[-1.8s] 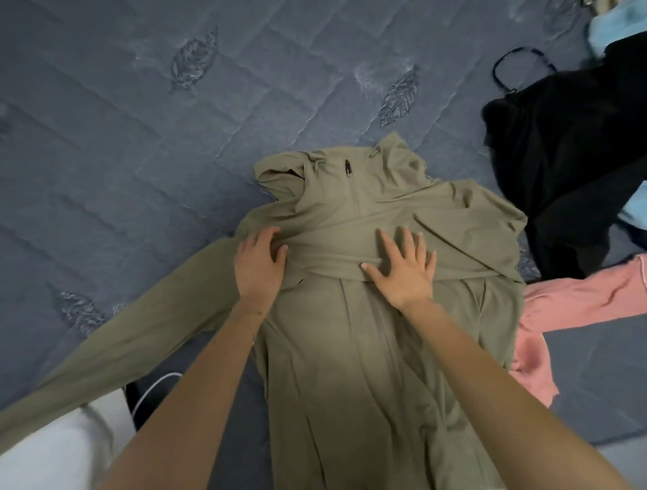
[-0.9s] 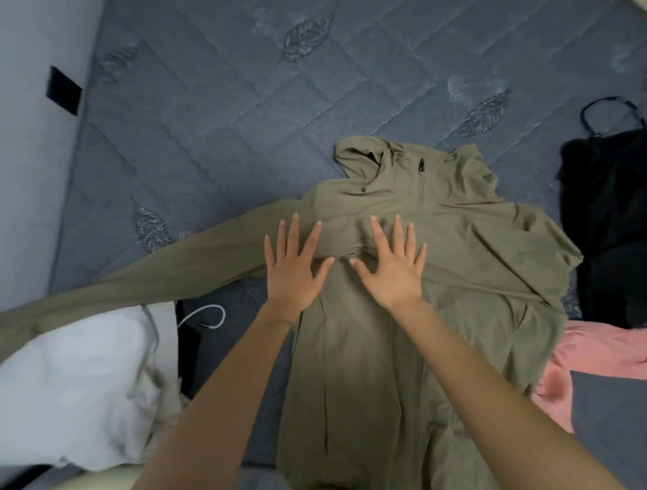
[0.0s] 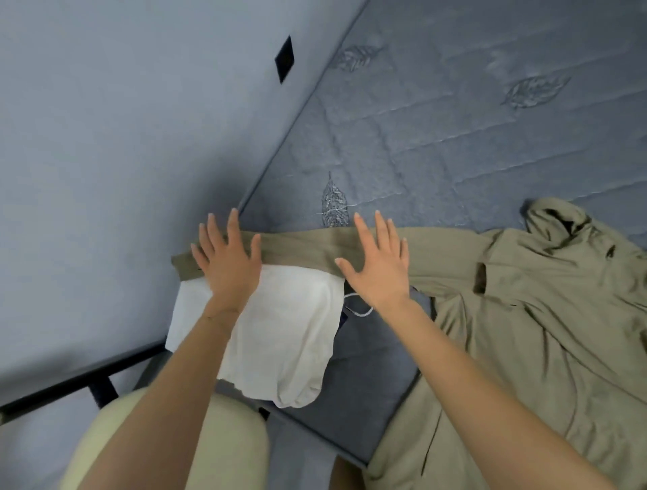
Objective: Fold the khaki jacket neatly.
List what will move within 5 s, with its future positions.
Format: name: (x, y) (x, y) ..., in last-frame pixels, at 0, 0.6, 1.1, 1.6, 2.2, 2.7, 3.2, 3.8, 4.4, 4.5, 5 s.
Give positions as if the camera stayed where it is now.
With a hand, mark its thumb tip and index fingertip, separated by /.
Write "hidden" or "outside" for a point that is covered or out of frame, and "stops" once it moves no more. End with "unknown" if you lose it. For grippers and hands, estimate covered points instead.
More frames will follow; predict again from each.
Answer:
khaki hooded jacket: (531, 354) (535, 343) (539, 360) (531, 365) (490, 358) (483, 354) (490, 356) (507, 359) (526, 351) (530, 351) (524, 349)
left hand: (255, 238)/(230, 212) (197, 255)/(193, 256) (333, 242)/(343, 230) (452, 270)/(452, 246) (570, 311)/(563, 312) outside/(646, 318) (569, 327)/(572, 294) (577, 231)/(539, 212) (583, 215)/(579, 206) (582, 217)/(557, 197) (564, 220)/(538, 205)
right hand: (338, 256)/(360, 213) (296, 265)/(311, 222) (331, 230)/(329, 226) (498, 273)/(489, 280) outside outside (637, 333)/outside outside outside outside (646, 269)/(637, 283)

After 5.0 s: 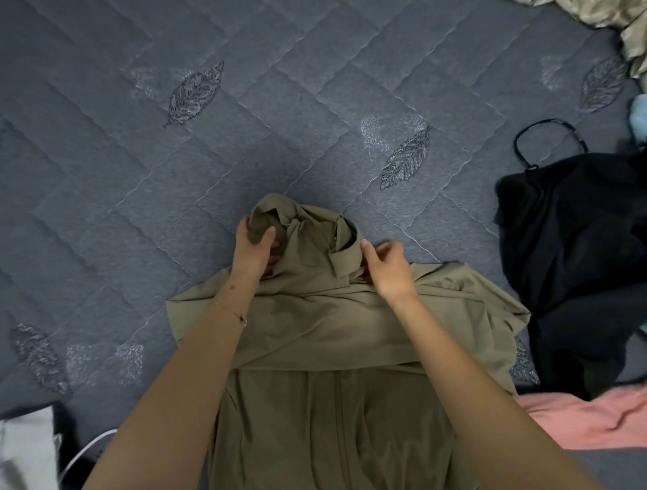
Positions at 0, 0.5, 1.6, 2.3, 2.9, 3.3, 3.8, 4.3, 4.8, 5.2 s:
khaki hooded jacket: (339, 359) (339, 361) (342, 367) (347, 385) (348, 430) (344, 433) (344, 433) (340, 420) (337, 423) (351, 441)
left hand: (271, 227)/(252, 218) (254, 226)/(253, 250) (314, 242)/(316, 266) (292, 270)/(276, 270) (318, 405)/(328, 373) (333, 480)/(324, 429) outside outside outside outside
right hand: (362, 240)/(373, 251) (343, 254)/(347, 256) (351, 250)/(351, 268) (376, 262)/(381, 255) (353, 411)/(354, 378) (363, 488)/(377, 425) outside outside outside outside

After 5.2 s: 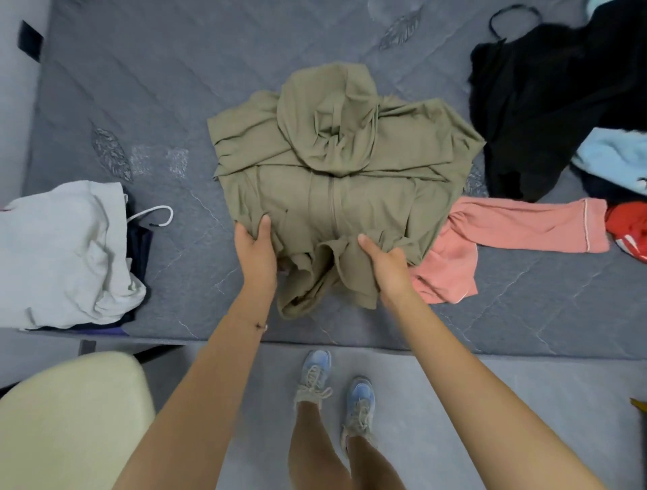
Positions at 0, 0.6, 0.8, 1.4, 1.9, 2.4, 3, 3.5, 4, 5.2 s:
khaki hooded jacket: (339, 187) (334, 149) (335, 143) (337, 135) (336, 137) (333, 136) (284, 110) (279, 130) (279, 128) (254, 144)
left hand: (264, 218)/(253, 209) (246, 108)/(243, 114) (236, 92)/(241, 97) (286, 96)/(272, 80) (357, 148)/(345, 117) (357, 145)/(348, 124) (250, 81)/(274, 96) (245, 147)/(239, 146) (272, 146)/(259, 118) (212, 154)/(172, 169)
right hand: (359, 240)/(358, 238) (401, 112)/(411, 133) (412, 91)/(416, 108) (383, 91)/(402, 88) (409, 148)/(453, 124) (401, 138)/(422, 143) (280, 79)/(282, 74) (289, 119)/(292, 93) (299, 112)/(333, 116) (288, 137)/(333, 99)

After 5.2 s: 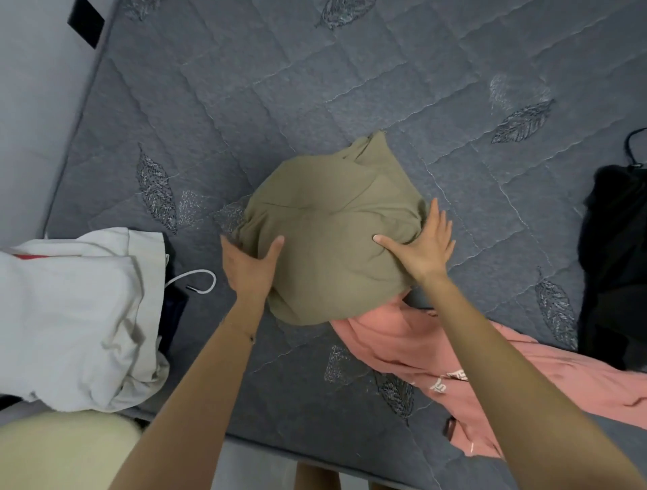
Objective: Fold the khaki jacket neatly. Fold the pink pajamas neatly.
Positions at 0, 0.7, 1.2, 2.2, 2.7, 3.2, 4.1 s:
khaki hooded jacket: (334, 237) (326, 257) (231, 282) (58, 317) (48, 315) stops
left hand: (282, 237)/(227, 236) (286, 258)/(254, 238) (146, 285)/(102, 260) outside outside outside/(71, 378) outside
right hand: (374, 236)/(437, 200) (357, 248)/(363, 239) (269, 267)/(281, 257) (66, 337)/(92, 322) (43, 360)/(106, 291) outside/(318, 467) outside

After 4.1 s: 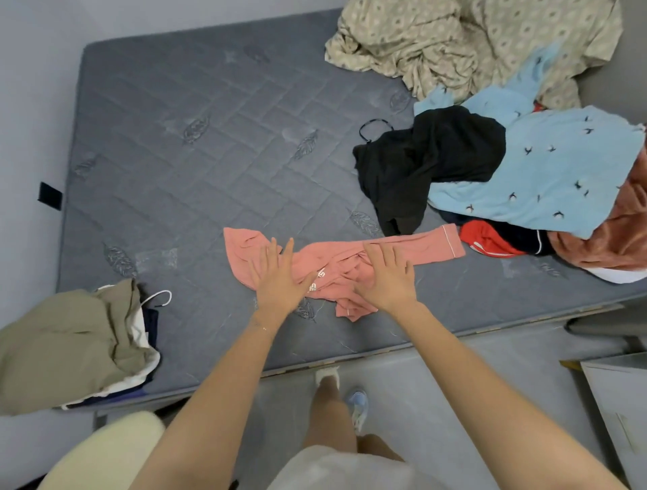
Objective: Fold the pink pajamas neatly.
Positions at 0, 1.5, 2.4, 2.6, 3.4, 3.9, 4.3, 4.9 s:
pink pajama top: (334, 268) (296, 217) (223, 222) (242, 240) (266, 267) (274, 271) (268, 265) (257, 267)
left hand: (315, 272)/(288, 239) (247, 182)/(243, 190) (171, 188)/(165, 200) (214, 236)/(204, 242) (250, 257)/(233, 245) (268, 245)/(255, 226) (253, 234)/(248, 228) (218, 240)/(222, 242)
right hand: (353, 283)/(368, 242) (299, 183)/(323, 184) (228, 192)/(250, 202) (265, 235)/(274, 240) (280, 249)/(292, 237) (282, 230)/(296, 220) (269, 223)/(279, 227) (251, 232)/(252, 227)

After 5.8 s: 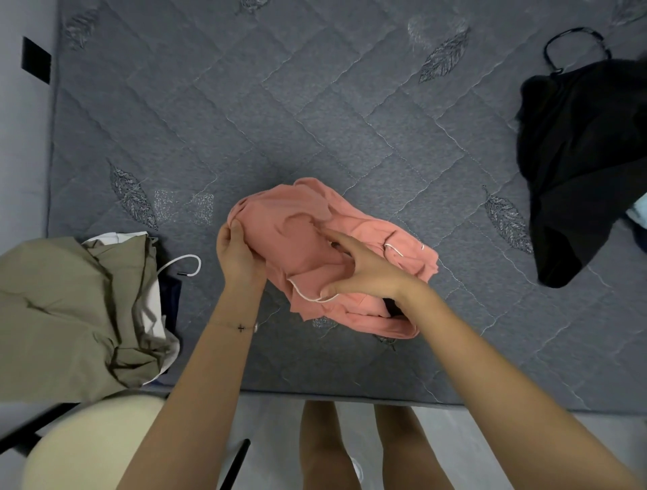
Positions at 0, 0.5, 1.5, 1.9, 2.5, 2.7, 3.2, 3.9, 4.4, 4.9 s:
pink pajama top: (326, 261) (326, 262) (328, 265) (333, 264) (336, 253) (336, 247) (335, 244) (335, 244) (352, 228) hidden
left hand: (241, 222)/(249, 214) (259, 227)/(260, 216) (297, 237)/(298, 237) (312, 218)/(316, 223) (308, 186)/(317, 190) (318, 177)/(334, 172) (325, 190)/(323, 166) (293, 189)/(300, 166) (258, 139)/(263, 72) unknown
right hand: (319, 296)/(319, 231) (333, 266)/(338, 263) (377, 205)/(368, 208) (352, 223)/(359, 245) (351, 251)/(366, 239) (359, 243)/(352, 252) (344, 217)/(360, 200) (353, 214)/(365, 234) (491, 72)/(508, 151) unknown

